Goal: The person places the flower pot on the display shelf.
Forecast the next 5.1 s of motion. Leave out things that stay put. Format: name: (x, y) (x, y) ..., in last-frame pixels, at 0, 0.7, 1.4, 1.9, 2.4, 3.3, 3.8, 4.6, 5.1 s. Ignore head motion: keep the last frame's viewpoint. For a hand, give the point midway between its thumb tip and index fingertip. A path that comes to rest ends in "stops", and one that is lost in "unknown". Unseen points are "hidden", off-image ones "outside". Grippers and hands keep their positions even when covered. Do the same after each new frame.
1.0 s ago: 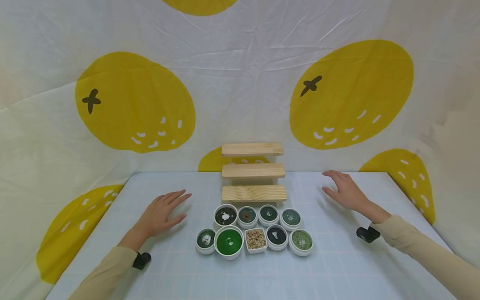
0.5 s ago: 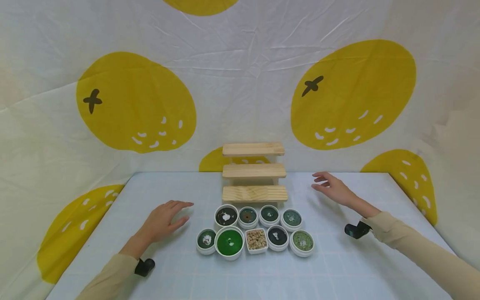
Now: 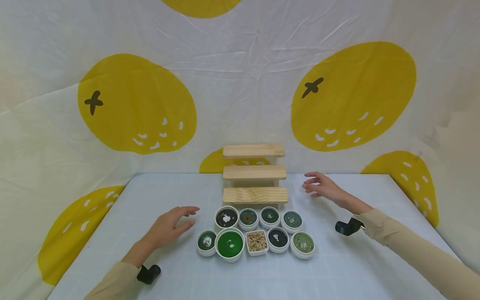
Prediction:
small round white pot with dark green filling: (207, 243) (207, 243) (207, 243) (207, 243) (207, 243) (207, 243) (206, 242) (200, 234) (200, 230)
left hand: (195, 218) (199, 229) (205, 238) (208, 241) (206, 244) (207, 246) (206, 245) (199, 238) (200, 233)
right hand: (304, 181) (294, 188) (287, 189) (285, 192) stops

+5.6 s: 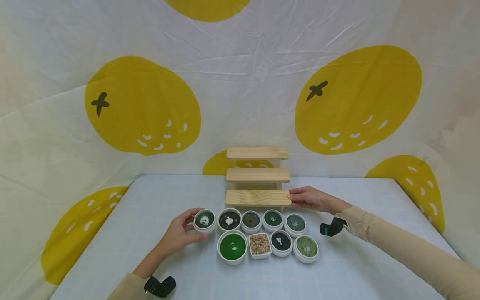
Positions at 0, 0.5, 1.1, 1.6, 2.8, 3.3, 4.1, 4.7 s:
small round white pot with dark green filling: (205, 222) (211, 212) (220, 200) (231, 185) (255, 158) (265, 151) (276, 147) (279, 147)
left hand: (204, 225) (210, 214) (220, 202) (230, 187) (254, 159) (266, 153) (277, 150) (280, 150)

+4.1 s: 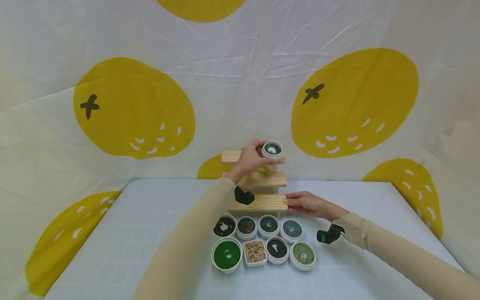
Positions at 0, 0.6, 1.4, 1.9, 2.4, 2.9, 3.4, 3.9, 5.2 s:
left hand: (273, 154) (276, 153) (277, 152) (277, 152) (275, 149) (270, 149) (261, 153) (252, 161) (233, 192)

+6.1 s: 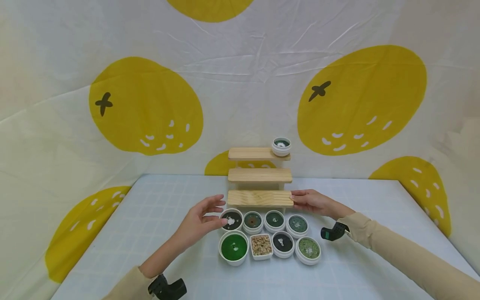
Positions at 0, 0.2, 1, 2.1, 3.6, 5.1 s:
left hand: (225, 210) (224, 217) (222, 242) (229, 251) (236, 257) (232, 250)

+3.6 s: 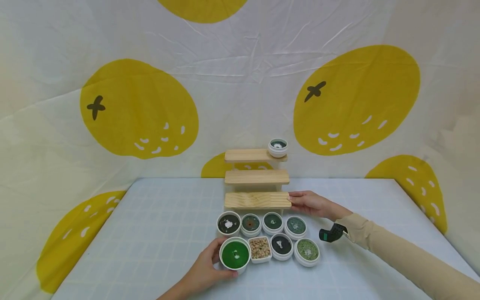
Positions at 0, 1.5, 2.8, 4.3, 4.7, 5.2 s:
large white pot with bright green filling: (235, 256) (232, 250) (243, 215) (243, 184) (246, 175) (248, 163)
left hand: (234, 261) (230, 253) (242, 218) (241, 185) (244, 175) (247, 164)

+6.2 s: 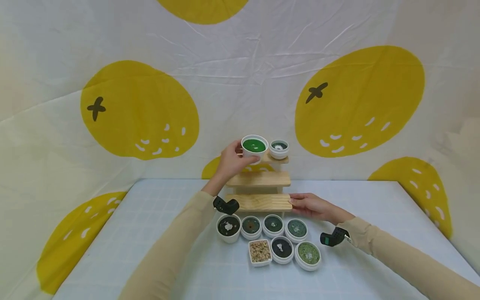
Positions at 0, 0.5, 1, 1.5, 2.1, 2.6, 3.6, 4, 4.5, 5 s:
left hand: (253, 150) (253, 145) (254, 146) (255, 146) (255, 146) (256, 147) (247, 156) (242, 169) (231, 181) (217, 194)

